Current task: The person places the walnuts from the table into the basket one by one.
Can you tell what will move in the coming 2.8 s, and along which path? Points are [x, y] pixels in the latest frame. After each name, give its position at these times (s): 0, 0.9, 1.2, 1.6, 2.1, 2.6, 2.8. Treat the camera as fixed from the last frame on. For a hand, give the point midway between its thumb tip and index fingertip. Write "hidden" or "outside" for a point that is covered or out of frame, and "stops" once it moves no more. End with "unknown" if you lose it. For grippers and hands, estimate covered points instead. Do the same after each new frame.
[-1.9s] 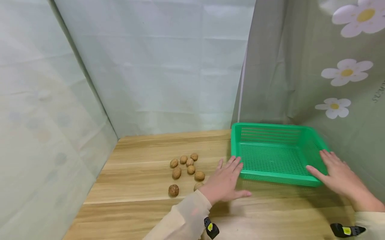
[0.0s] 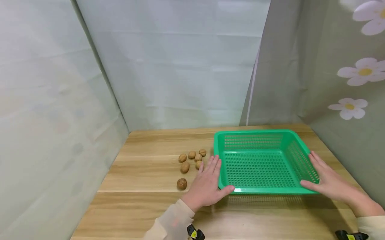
dark round walnut: [182, 184] [182, 184] [181, 182] [182, 182] [199, 162] [232, 145] [243, 142]
left hand: [221, 172] [177, 177] [178, 180] [179, 182] [195, 164] [230, 149] [241, 145]

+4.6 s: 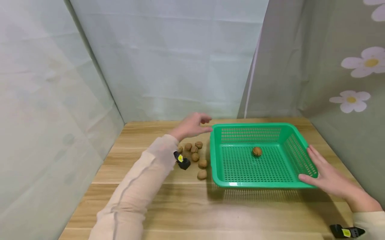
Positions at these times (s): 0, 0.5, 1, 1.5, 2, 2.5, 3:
small oval walnut: [180, 149] [180, 149] [178, 149] [178, 149] [178, 147] [195, 139] [233, 130]
left hand: [206, 125] [166, 146] [171, 148] [172, 149] [173, 147] [191, 139] [229, 135]

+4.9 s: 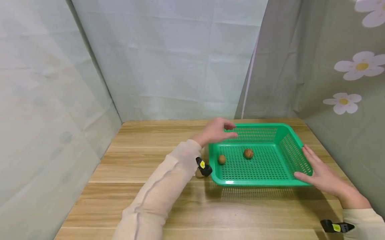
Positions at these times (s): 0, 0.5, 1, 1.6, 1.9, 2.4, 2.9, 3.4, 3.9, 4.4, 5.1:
large oval walnut: [179, 159] [179, 159] [179, 159] [180, 158] [181, 153] [199, 139] [229, 127] [239, 131] [237, 156] stops
left hand: [231, 132] [178, 135] [172, 153] [176, 158] [177, 153] [196, 139] [226, 129] [237, 134] [234, 140] [236, 139] [199, 139]

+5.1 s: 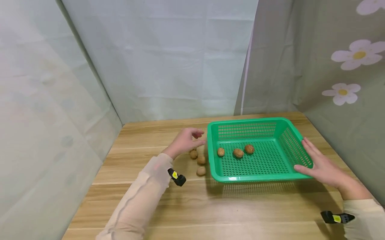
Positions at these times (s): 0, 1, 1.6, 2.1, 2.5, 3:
pale walnut: [201, 171] [201, 171] [200, 170] [204, 155] [229, 136] [239, 129]
left hand: [199, 138] [197, 172] [196, 172] [200, 156] [225, 138] [234, 134]

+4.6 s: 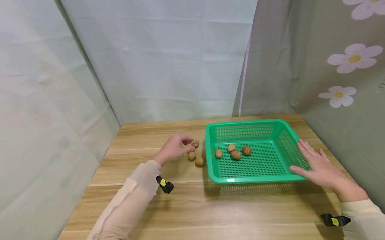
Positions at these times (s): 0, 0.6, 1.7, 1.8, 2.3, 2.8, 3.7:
golden oval walnut: [199, 162] [199, 161] [199, 164] [198, 163] [203, 146] [235, 136] [244, 136]
left hand: [188, 145] [193, 161] [195, 167] [195, 165] [201, 149] [232, 139] [241, 140]

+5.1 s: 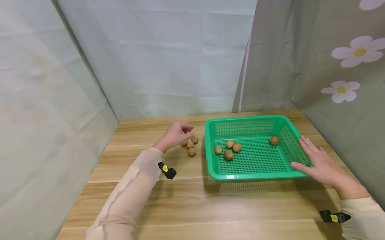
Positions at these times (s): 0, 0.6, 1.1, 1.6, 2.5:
small round walnut: [191, 152] [191, 152] [193, 152] [191, 148] [231, 121]
left hand: [188, 132] [182, 154] [187, 154] [186, 150] [227, 122]

